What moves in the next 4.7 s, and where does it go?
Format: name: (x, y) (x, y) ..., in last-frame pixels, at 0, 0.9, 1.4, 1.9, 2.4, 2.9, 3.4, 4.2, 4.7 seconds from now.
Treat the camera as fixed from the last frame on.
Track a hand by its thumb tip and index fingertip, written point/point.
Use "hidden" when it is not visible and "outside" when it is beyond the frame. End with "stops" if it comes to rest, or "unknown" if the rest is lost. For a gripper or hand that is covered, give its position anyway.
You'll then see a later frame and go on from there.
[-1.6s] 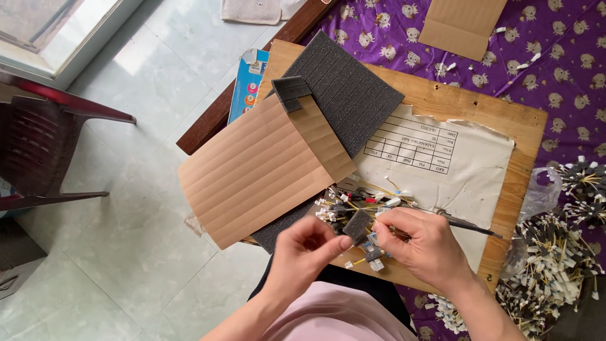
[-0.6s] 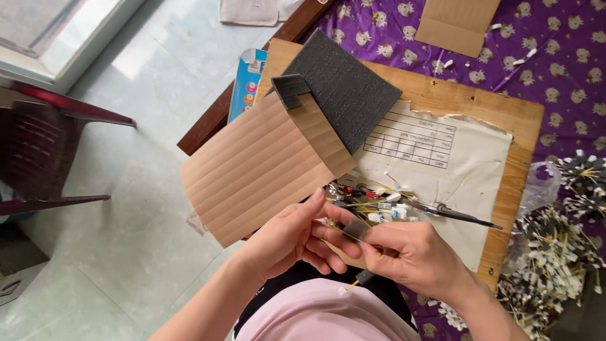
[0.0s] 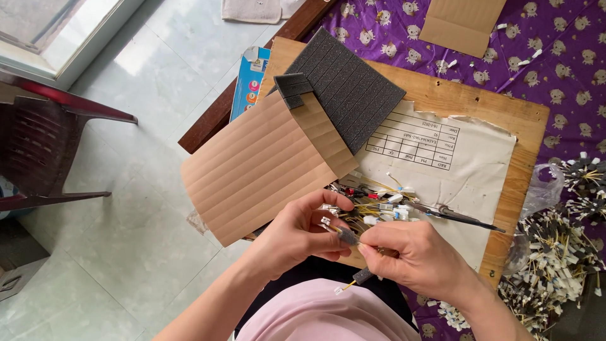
small dark foam strip: (347, 237) (347, 231) (356, 211) hidden hidden hidden hidden hidden hidden
bunch of yellow connector wires: (365, 265) (361, 259) (365, 233) (359, 219) (351, 210) (364, 219) hidden hidden hidden
left hand: (349, 240)/(351, 212) (343, 227)/(351, 227) (358, 246)/(355, 254) (354, 215)/(354, 220) (321, 195)/(330, 196) (348, 223)/(343, 197) (356, 217)/(356, 225) (289, 111)/(308, 98) (286, 135)/(284, 120)
right hand: (362, 250)/(364, 256) (352, 238)/(354, 246) (372, 223)/(356, 211) (384, 231)/(365, 220) (387, 229)/(372, 222) (433, 231)/(401, 195) (358, 232)/(360, 182) (368, 205)/(363, 195) (368, 207)/(364, 195)

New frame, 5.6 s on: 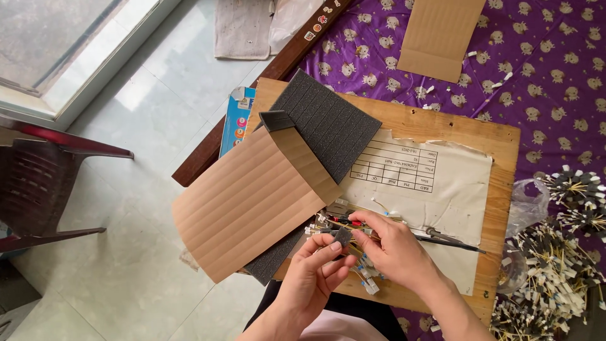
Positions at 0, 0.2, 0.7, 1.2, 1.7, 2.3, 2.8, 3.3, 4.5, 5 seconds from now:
small dark foam strip: (342, 238) (343, 234) (343, 234) (342, 230) (340, 245) (349, 268) hidden hidden hidden hidden
yellow wire with white connectors: (345, 225) (350, 228) (352, 232) (343, 243) (343, 248) (357, 268) hidden hidden hidden hidden
left hand: (340, 245)/(331, 243) (341, 243)/(333, 242) (343, 230)/(333, 236) (312, 218)/(352, 230) (330, 236)/(340, 229) (352, 276)/(356, 240) (350, 254)/(353, 234) (348, 261)/(349, 246) (376, 217)/(373, 202) (389, 309)/(391, 306)
right hand: (356, 234)/(351, 221) (358, 236)/(352, 224) (359, 239)/(353, 222) (359, 247)/(357, 246) (356, 257)/(355, 254) (362, 271)/(365, 280) (376, 214)/(386, 202) (389, 198)/(389, 202) (385, 198)/(389, 173) (366, 253)/(360, 264)

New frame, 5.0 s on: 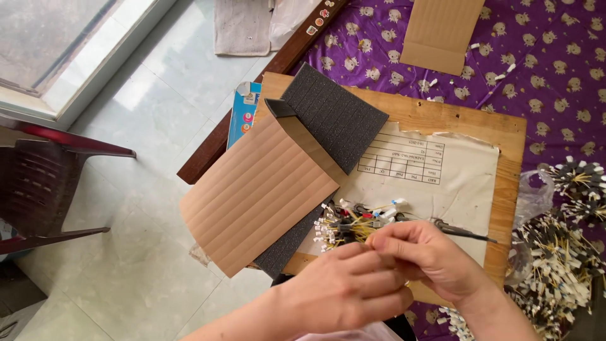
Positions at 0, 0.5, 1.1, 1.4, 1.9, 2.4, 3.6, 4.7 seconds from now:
yellow wire with white connectors: (394, 201) (389, 204) (381, 205) (374, 212) (352, 215) (360, 207) (367, 216) (376, 238)
small dark foam strip: hidden hidden (286, 125) (284, 126) (279, 128) (288, 137) (353, 216) (350, 251)
left hand: (402, 293)/(403, 291) (280, 136)/(280, 132) (278, 121)/(290, 110) (273, 125)/(288, 112) (267, 129)/(265, 118) (283, 149)/(280, 148) (353, 220)/(342, 228) (341, 237)/(360, 237)
right hand: (374, 243)/(369, 254) (401, 218)/(392, 234) (386, 220)/(373, 204) (377, 223)/(367, 210) (357, 222)/(349, 211) (365, 220)/(356, 206) (366, 225)/(363, 219) (371, 244)/(371, 248)

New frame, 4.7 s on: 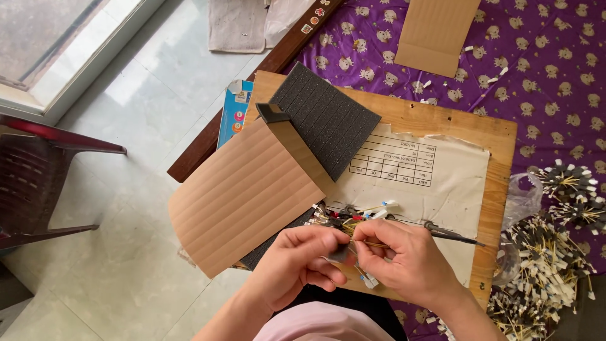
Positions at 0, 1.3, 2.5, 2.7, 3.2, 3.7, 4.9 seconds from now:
brown backing paper sheet: (249, 194) (249, 194) (249, 194) (249, 194) (116, 242) (187, 229) (254, 187)
yellow wire with white connectors: hidden hidden (335, 217) (335, 215) (202, 228) (262, 217) (342, 217)
small dark foam strip: (264, 111) (264, 111) (264, 111) (264, 111) (70, 176) (164, 155) (335, 223)
left hand: (329, 239)/(348, 238) (345, 264)/(338, 214) (324, 214)/(317, 227) (296, 138)/(293, 147) (82, 175)/(77, 168) (164, 172)/(157, 170) (351, 223)/(341, 231)
right hand: (358, 246)/(358, 250) (353, 249)/(357, 257) (349, 226)/(341, 214) (345, 220)/(338, 212) (222, 226)/(220, 227) (276, 223)/(264, 213) (361, 224)/(351, 218)

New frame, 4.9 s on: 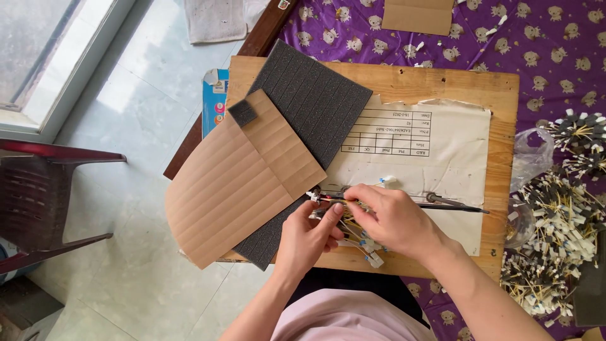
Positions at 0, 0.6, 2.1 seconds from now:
yellow wire with white connectors: (333, 199) (335, 226) (339, 249)
small dark foam strip: (324, 207) (329, 219) (323, 261)
left hand: (342, 205)/(335, 213) (318, 204)/(352, 211) (328, 257)/(336, 250)
right hand: (353, 205)/(343, 199) (354, 225)/(350, 227) (343, 249)/(343, 254)

